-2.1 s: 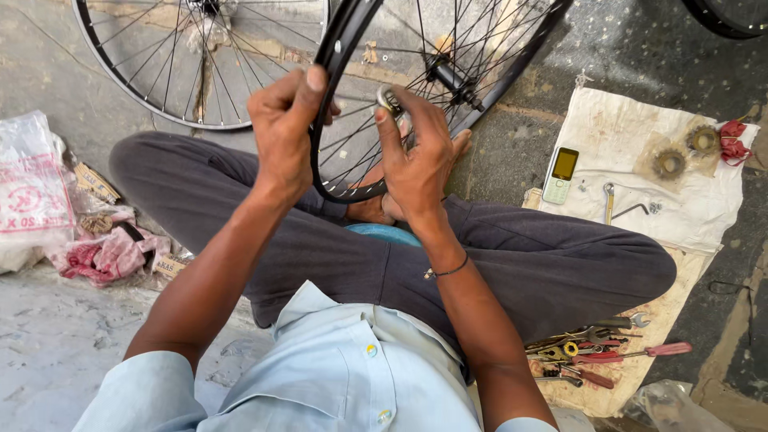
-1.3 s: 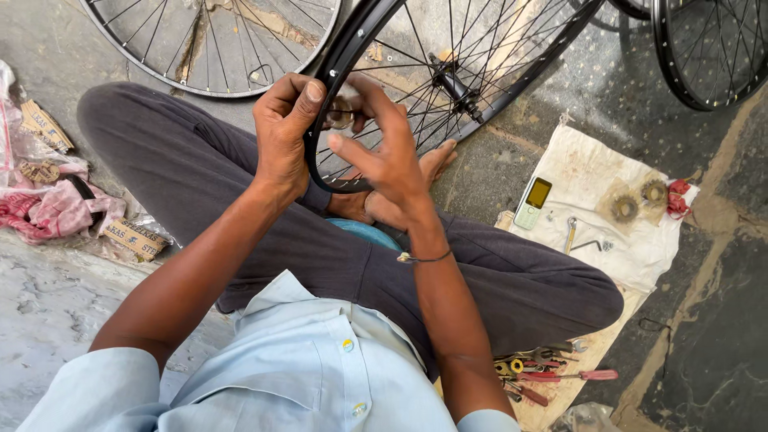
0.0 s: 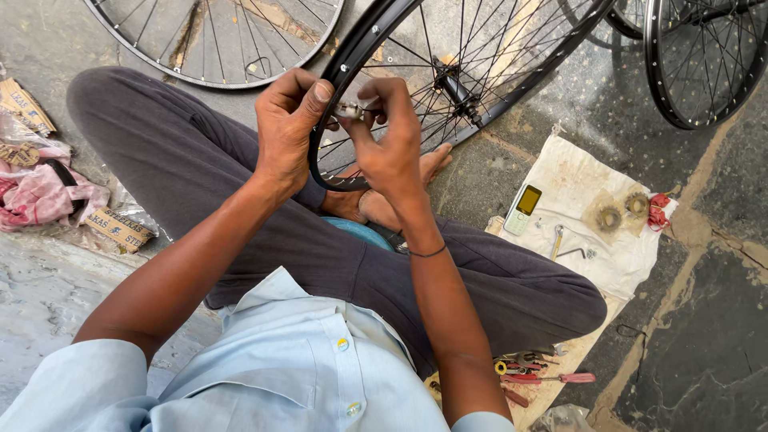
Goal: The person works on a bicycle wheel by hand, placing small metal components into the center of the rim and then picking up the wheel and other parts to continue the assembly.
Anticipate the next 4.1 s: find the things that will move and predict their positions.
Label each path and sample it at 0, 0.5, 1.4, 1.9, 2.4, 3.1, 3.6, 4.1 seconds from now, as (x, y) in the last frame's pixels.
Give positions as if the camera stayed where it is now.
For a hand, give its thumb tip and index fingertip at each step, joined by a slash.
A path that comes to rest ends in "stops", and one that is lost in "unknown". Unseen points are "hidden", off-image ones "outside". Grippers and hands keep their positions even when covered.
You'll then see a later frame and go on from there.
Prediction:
black spoked bicycle wheel: (450, 85) (453, 85) (465, 92) (465, 99) (473, 96) stops
round metal spoke wrench: (352, 112) (345, 109) (363, 97) (345, 75) (348, 70) (345, 72) (348, 67) (347, 78)
left hand: (324, 89)/(329, 100) (325, 84)/(332, 95) (344, 48)/(342, 81) (322, 40)/(320, 47) (320, 45)/(322, 50) (325, 44)/(328, 51) (329, 47)/(328, 55) (333, 45)/(332, 54)
right hand: (340, 121)/(357, 95) (344, 122)/(353, 85) (364, 103)/(370, 93) (355, 95)/(361, 54) (342, 81)/(358, 47) (352, 85)/(362, 54) stops

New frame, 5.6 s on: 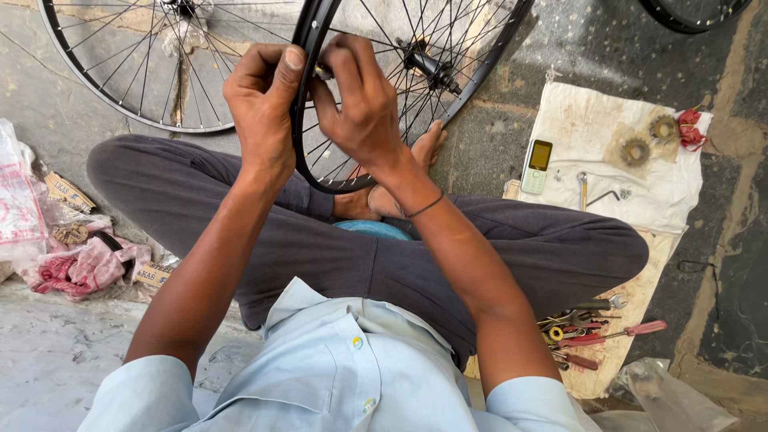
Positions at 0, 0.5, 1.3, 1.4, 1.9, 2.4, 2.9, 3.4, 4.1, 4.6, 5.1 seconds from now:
black spoked bicycle wheel: (422, 64) (413, 75) (410, 71) (414, 71) (418, 68) (415, 64) (416, 69) (409, 75) (415, 70) (420, 73) (423, 67)
round metal spoke wrench: (320, 72) (345, 98) (306, 115) (313, 110) (318, 103) (314, 96) (318, 100) (304, 98) (313, 91) (325, 97) (324, 99)
left hand: (294, 57)/(306, 60) (302, 83)/(295, 120) (276, 96)/(290, 102) (275, 97)/(290, 103) (283, 98)/(298, 101) (283, 87)/(298, 96) (284, 92)/(298, 95) (276, 85)/(294, 101) (289, 81)/(308, 81) (299, 82)/(319, 87) (298, 77)/(314, 82)
right hand: (316, 86)/(326, 65) (337, 104)/(352, 72) (315, 126)/(315, 94) (310, 123)/(312, 93) (314, 111)/(319, 81) (320, 114)/(324, 93) (312, 104)/(317, 77) (312, 105)/(315, 93) (316, 103)/(329, 92) (318, 101)/(336, 95) (321, 97)/(333, 88)

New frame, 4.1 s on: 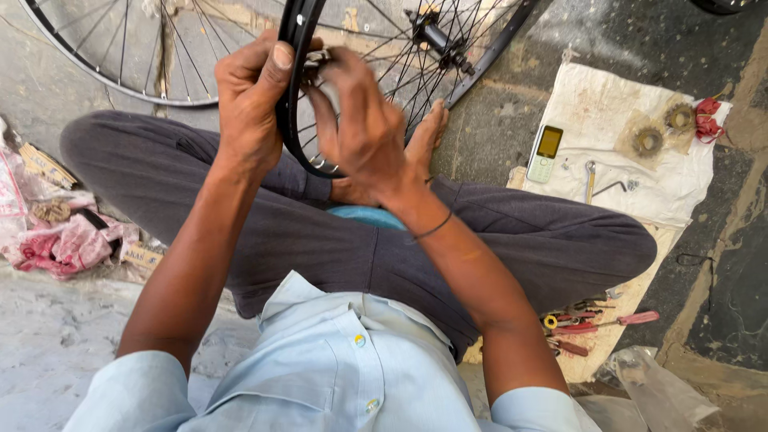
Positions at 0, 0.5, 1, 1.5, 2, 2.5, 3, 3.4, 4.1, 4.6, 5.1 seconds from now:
black spoked bicycle wheel: (434, 38) (440, 42) (443, 34) (434, 41) (436, 39) (448, 39) (442, 40) (445, 37) (450, 47) (456, 47) (457, 38)
round metal spoke wrench: (316, 60) (329, 67) (328, 70) (340, 57) (305, 76) (314, 67) (307, 62) (311, 59) (313, 64) (317, 65) (321, 55)
left hand: (288, 48)/(310, 47) (299, 49)/(322, 55) (298, 43)/(317, 48) (277, 4)/(308, 46) (269, 53)/(282, 64) (270, 48)/(289, 55) (271, 54)/(286, 49) (275, 55)/(289, 50) (282, 59)/(297, 56) (284, 55)/(306, 51) (286, 48)/(304, 49)
right hand: (319, 74)/(334, 62) (321, 71)/(342, 66) (324, 66)/(339, 57) (326, 81)/(341, 61) (312, 90)/(316, 51) (309, 77)/(319, 48) (309, 96)/(323, 55) (310, 92)/(322, 55) (310, 80)/(330, 42) (309, 76)/(326, 65) (312, 71)/(331, 62)

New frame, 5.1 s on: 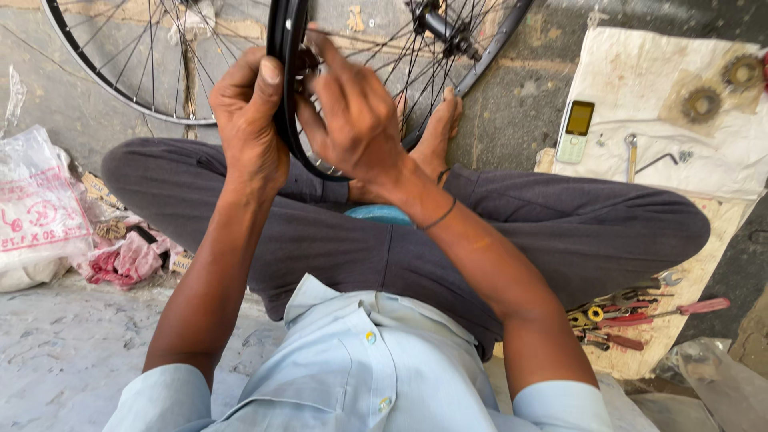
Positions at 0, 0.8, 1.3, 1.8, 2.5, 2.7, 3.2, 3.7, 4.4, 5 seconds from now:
black spoked bicycle wheel: (437, 26) (434, 26) (430, 32) (411, 27) (389, 35) (390, 33) (395, 30) (401, 31) (402, 26) (410, 32)
round metal spoke wrench: (305, 65) (302, 59) (308, 67) (294, 93) (306, 94) (295, 94) (311, 93) (302, 88) (310, 77) (274, 48)
left hand: (267, 64)/(289, 62) (263, 57)/(277, 49) (260, 42)/(296, 60) (255, 76)/(276, 100) (258, 80)/(280, 85) (258, 78)/(281, 84) (262, 82)/(285, 84) (268, 78)/(287, 77) (237, 49)/(287, 58) (221, 27)/(246, 43)
right hand: (299, 82)/(313, 70) (311, 90)/(305, 23) (308, 86)/(320, 67) (307, 115)/(296, 80) (296, 108)/(299, 56) (299, 117)/(298, 75) (300, 102)/(303, 64) (308, 108)/(309, 80) (307, 96)/(317, 73) (287, 61)/(281, 29)

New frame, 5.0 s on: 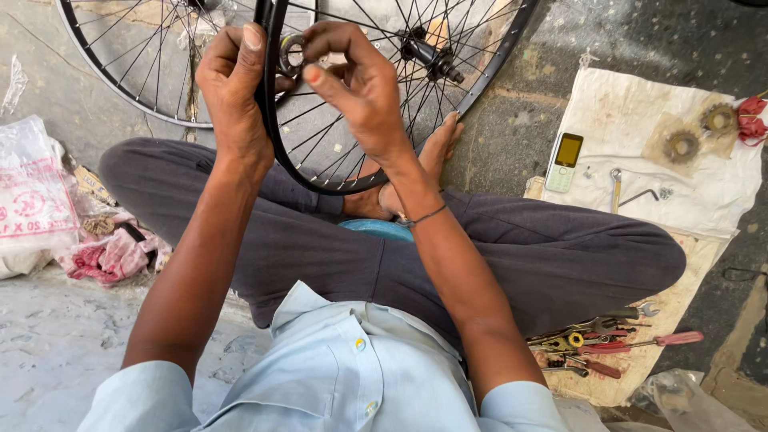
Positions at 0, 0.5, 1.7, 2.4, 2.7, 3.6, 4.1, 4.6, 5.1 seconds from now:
black spoked bicycle wheel: (421, 53) (428, 49) (428, 45) (427, 47) (433, 46) (405, 46) (426, 35) (399, 43) (408, 43)
round metal spoke wrench: (294, 55) (296, 57) (302, 49) (301, 50) (307, 49) (369, 42) (332, 98) (303, 90) (310, 95)
left hand: (247, 32)/(267, 49) (250, 35)/(269, 39) (258, 28)/(278, 40) (261, 27)/(278, 40) (266, 29)/(282, 41) (290, 4)/(304, 47) (289, 83)/(304, 92) (268, 81)/(293, 83) (272, 82)/(292, 84)
right hand: (305, 68)/(302, 39) (296, 62)/(292, 13) (298, 60)/(302, 20) (306, 61)/(304, 23) (300, 56)/(298, 15) (346, 70)/(366, 45) (322, 99)/(330, 75) (311, 106)/(312, 80) (313, 103)/(313, 73)

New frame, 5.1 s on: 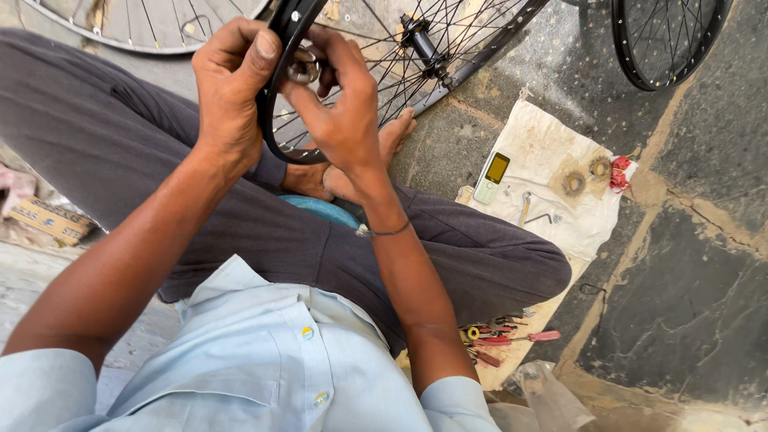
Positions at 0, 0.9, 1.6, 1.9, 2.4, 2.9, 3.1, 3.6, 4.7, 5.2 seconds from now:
black spoked bicycle wheel: (422, 47) (437, 43) (441, 43) (440, 40) (450, 46) (445, 47) (449, 49) (448, 53) (455, 55) (462, 57)
round metal spoke wrench: (302, 67) (312, 65) (312, 58) (311, 49) (325, 15) (314, 17) (316, 24) (314, 15) (326, 28) (332, 29)
left hand: (269, 43)/(283, 49) (281, 40)/(293, 43) (283, 36)/(296, 43) (277, 15)/(300, 29) outside/(290, 16) outside outside/(286, 6) outside/(293, 5) (292, 6)/(296, 12) (306, 10)/(309, 7)
right hand: (303, 76)/(312, 44) (308, 68)/(320, 36) (311, 69)/(320, 19) (295, 78)/(314, 49) (328, 57)/(336, 3) (305, 60)/(332, 12) (307, 33)/(331, 3) (309, 64)/(333, 27) (310, 36)/outside (319, 56)/(350, 6)

